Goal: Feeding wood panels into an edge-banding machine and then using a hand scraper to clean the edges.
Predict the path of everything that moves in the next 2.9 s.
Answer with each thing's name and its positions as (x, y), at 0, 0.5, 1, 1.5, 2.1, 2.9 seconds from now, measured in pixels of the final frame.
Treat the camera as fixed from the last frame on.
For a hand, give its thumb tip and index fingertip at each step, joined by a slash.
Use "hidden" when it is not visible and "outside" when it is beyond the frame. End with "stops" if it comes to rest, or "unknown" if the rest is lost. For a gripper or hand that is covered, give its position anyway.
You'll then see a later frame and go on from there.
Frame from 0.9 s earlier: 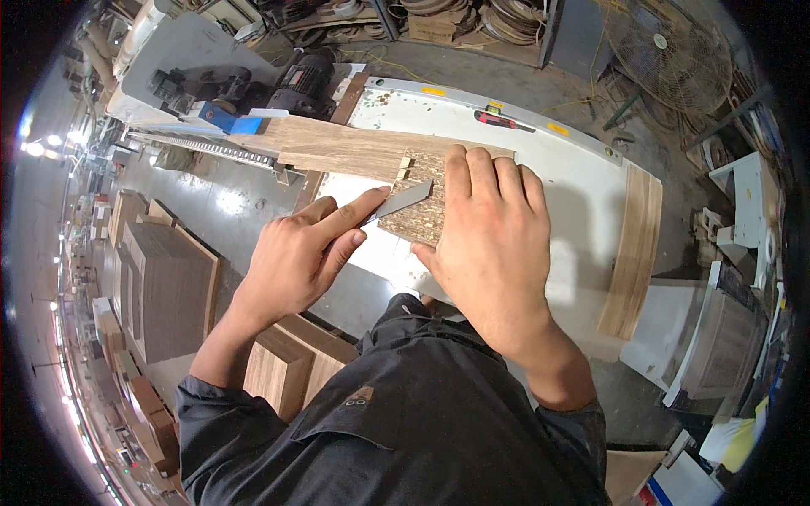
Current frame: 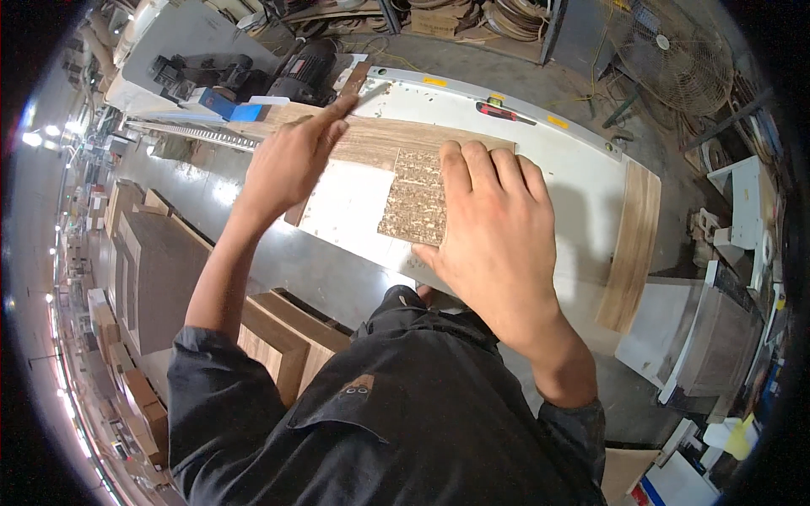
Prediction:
metal hand scraper with red and black handle: (347, 94) (399, 160) (339, 117) (354, 147) (376, 190) (400, 140)
left hand: (347, 128)/(353, 98) (367, 186)/(375, 155) (352, 134)/(351, 131) (376, 146)/(420, 120) (368, 197)/(355, 201) (399, 148)/(393, 156)
right hand: (432, 223)/(456, 153) (435, 213)/(462, 138) (435, 213)/(461, 143) (437, 212)/(465, 137) (441, 211)/(469, 126) (444, 216)/(472, 128)

